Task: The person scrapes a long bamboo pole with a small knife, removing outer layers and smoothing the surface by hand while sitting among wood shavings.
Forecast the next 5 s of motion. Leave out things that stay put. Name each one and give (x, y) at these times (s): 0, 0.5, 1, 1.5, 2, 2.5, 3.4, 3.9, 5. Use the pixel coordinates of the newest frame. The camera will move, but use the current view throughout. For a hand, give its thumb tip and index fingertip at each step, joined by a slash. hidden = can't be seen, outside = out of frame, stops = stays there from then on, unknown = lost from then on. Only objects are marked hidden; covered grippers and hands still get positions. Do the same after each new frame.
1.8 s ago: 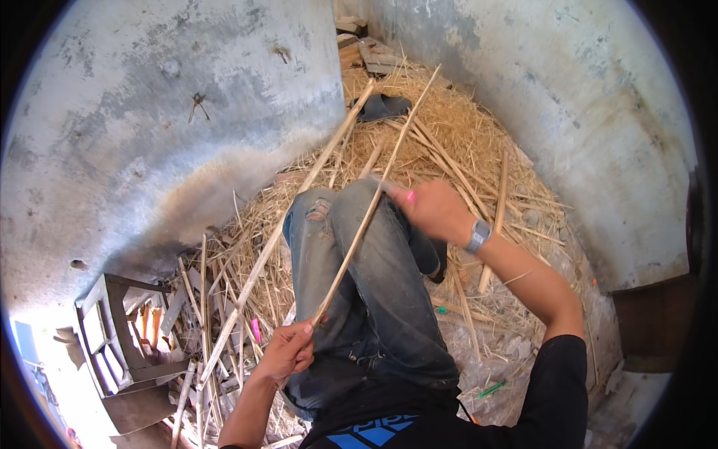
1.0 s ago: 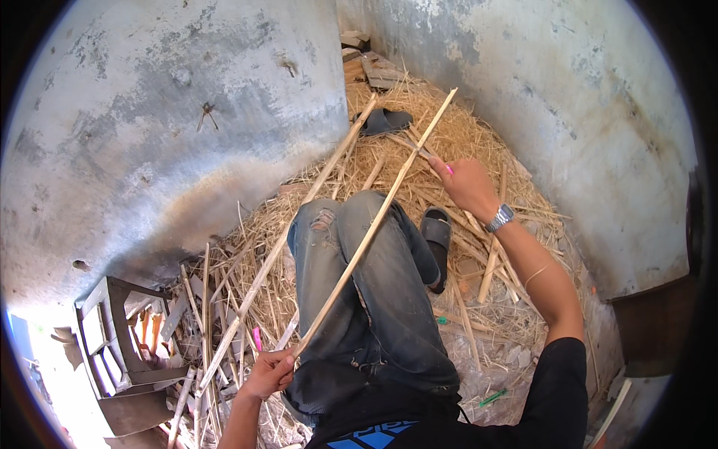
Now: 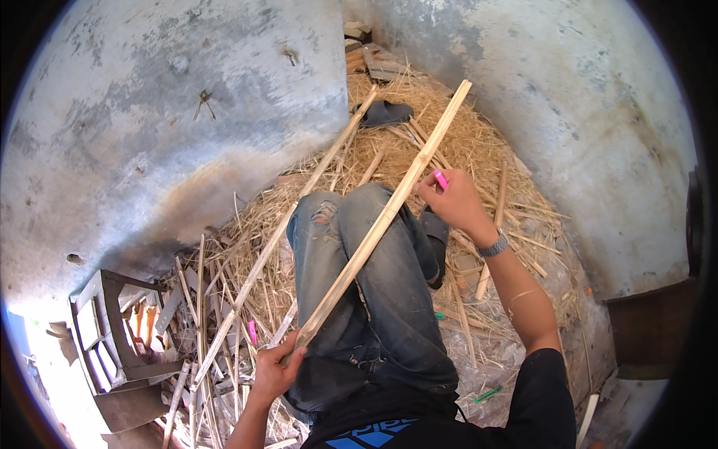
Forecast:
long flat bamboo strip: (392, 209) (394, 208) (421, 214) (421, 211) (386, 182) (392, 192) (397, 186) (386, 204) (397, 194)
small knife with pink handle: (439, 176) (439, 172) (466, 185) (463, 190) (484, 271) (451, 202) (385, 252) (420, 165) (415, 168)
left hand: (302, 350)/(296, 331) (303, 349)/(295, 328) (315, 349)/(310, 330) (318, 342)/(320, 327) (325, 319)/(327, 306) (314, 327)/(312, 313) (359, 276)/(362, 266) (308, 320)/(330, 321) (328, 318)/(325, 298)
right hand: (417, 190)/(427, 200) (420, 186)/(426, 196) (447, 193)/(454, 204) (457, 191)/(455, 209) (499, 280)/(490, 293) (460, 203)/(456, 216) (391, 249)/(400, 264) (424, 164)/(431, 186) (419, 167)/(423, 184)

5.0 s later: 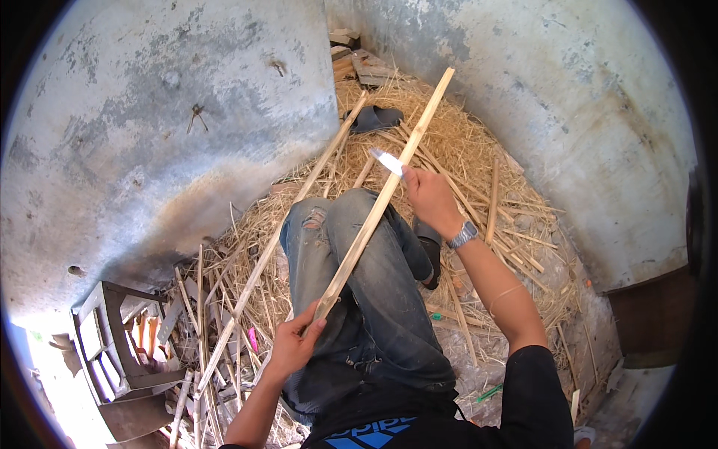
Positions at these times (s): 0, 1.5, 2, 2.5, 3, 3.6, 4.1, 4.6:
long flat bamboo strip: (386, 196) (375, 189) (375, 186) (374, 188) (376, 187) (379, 188) (379, 180) (380, 170)
small knife with pink handle: (402, 171) (403, 162) (407, 171) (371, 192) (396, 161) (385, 185) (404, 161) (363, 218)
left hand: (323, 321)/(320, 301) (310, 328)/(301, 309) (308, 326)/(300, 309) (312, 328)/(304, 309) (305, 327)/(297, 307) (302, 320)/(296, 300) (317, 308)/(309, 289) (333, 287)/(322, 271)
right hand: (406, 169)/(411, 186) (409, 160)/(416, 186) (412, 170)/(419, 197) (382, 188)/(385, 204) (404, 156)/(411, 178) (397, 174)/(404, 193) (396, 176)/(402, 196) (379, 204)/(381, 217)

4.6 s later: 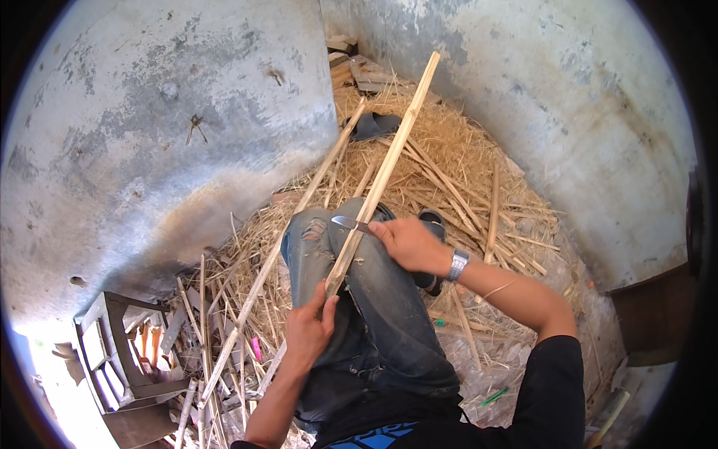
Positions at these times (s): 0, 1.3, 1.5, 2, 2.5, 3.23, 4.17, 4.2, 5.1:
long flat bamboo strip: (381, 180) (381, 186) (384, 188) (390, 179) (389, 179) (387, 179) (380, 182) (381, 182) (384, 199)
small knife with pink handle: (366, 228) (375, 225) (378, 230) (403, 208) (360, 274) (358, 292) (377, 229) (387, 209) (416, 166)
left hand: (336, 298)/(326, 282) (348, 291)/(335, 278) (350, 294)/(336, 282) (356, 288)/(341, 273) (355, 290)/(342, 274) (355, 293)/(347, 277) (341, 302)/(353, 292) (339, 304)/(351, 294) (320, 329)/(327, 318)
right hand: (382, 215)/(383, 227) (380, 221)/(394, 243) (381, 228)/(397, 250) (393, 218)/(404, 231) (361, 287)/(369, 280) (353, 309)/(356, 304) (376, 239)/(401, 239) (380, 228)/(405, 230) (406, 181)/(420, 190)

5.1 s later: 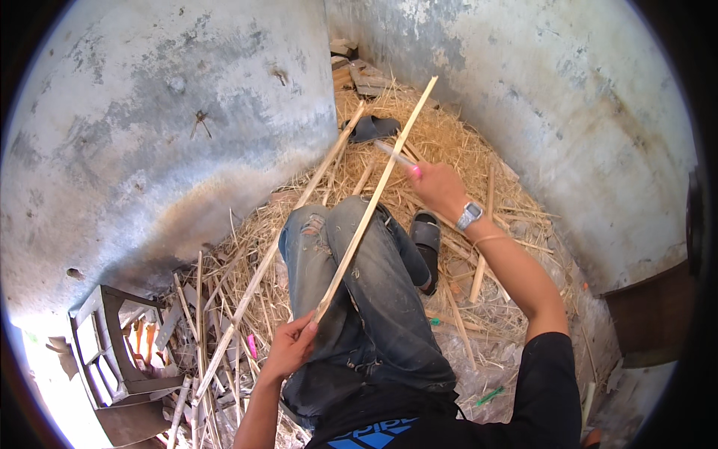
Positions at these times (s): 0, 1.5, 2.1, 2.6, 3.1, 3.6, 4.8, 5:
long flat bamboo strip: (377, 196) (368, 204) (370, 204) (362, 202) (288, 175) (206, 195) (331, 293) (344, 267)
small knife with pink handle: (408, 165) (413, 153) (372, 188) (343, 251) (329, 228) (359, 232) (409, 232) (448, 206)
left hand: (315, 323)/(322, 312) (304, 329)/(321, 327) (310, 328)/(319, 318) (312, 316)/(333, 317) (297, 293)/(312, 286) (362, 280)/(352, 266) (351, 285)/(338, 289) (287, 293)/(283, 295)
right hand: (398, 179)/(412, 188) (415, 147)/(423, 163) (378, 192)/(386, 200) (353, 260)/(357, 248) (350, 230)/(347, 220) (339, 264)/(361, 255) (416, 258)/(427, 243) (447, 227)/(458, 217)

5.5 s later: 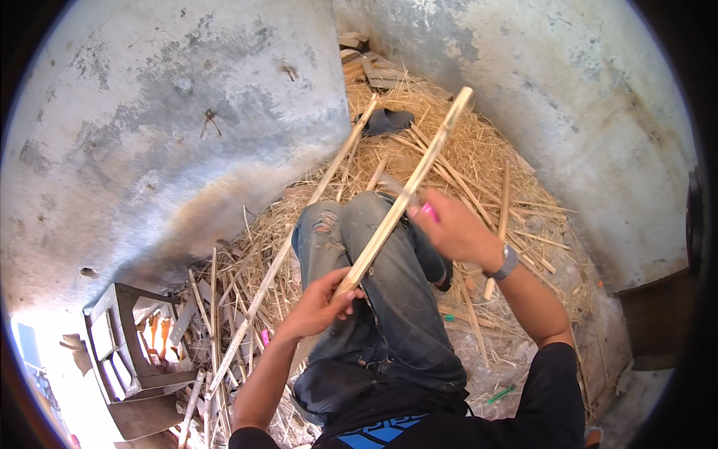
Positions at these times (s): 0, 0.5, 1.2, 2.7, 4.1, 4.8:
long flat bamboo strip: (380, 236) (381, 234) (376, 242) (375, 244) (369, 254) (371, 247)
small knife with pink handle: (418, 203) (385, 260) (383, 264) (383, 253) (403, 204) (415, 177)
left hand: (354, 290)/(357, 273) (369, 266)/(376, 265) (367, 272)/(375, 276) (362, 288)/(369, 291) (351, 308)/(358, 313) (323, 331)/(333, 338)
right hand: (415, 209)/(427, 208) (385, 270)/(406, 267) (379, 272)/(404, 270) (380, 257)/(408, 255) (404, 203)/(425, 212) (421, 172)/(423, 191)

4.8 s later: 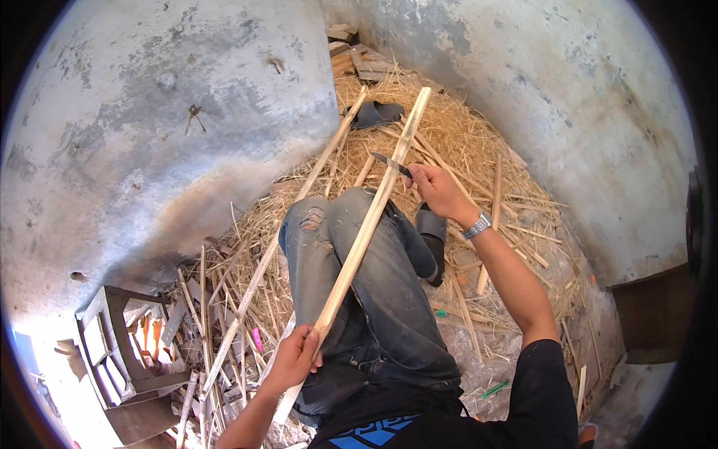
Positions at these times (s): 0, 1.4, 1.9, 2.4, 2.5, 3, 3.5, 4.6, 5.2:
long flat bamboo strip: (360, 245) (364, 233) (363, 232) (361, 240) (366, 246) (361, 254) (354, 266) stops
small knife with pink handle: (405, 172) (382, 229) (388, 217) (435, 196) (423, 228) (371, 244) (372, 247) (366, 248) (418, 173)
left hand: (313, 332)/(324, 339) (335, 280)/(351, 290) (330, 299)/(343, 313) (328, 292)/(342, 309) (329, 298)/(343, 315) (329, 305)/(341, 321) (310, 334)/(320, 352) (297, 356)/(308, 375) (284, 367)/(293, 388)
right hand: (411, 167)/(413, 187) (382, 222)/(402, 247) (375, 230)/(384, 238) (439, 203)/(436, 222) (422, 221)/(422, 238) (380, 244)/(400, 251) (371, 252)/(394, 259) (368, 248)/(396, 252) (409, 177)/(427, 194)

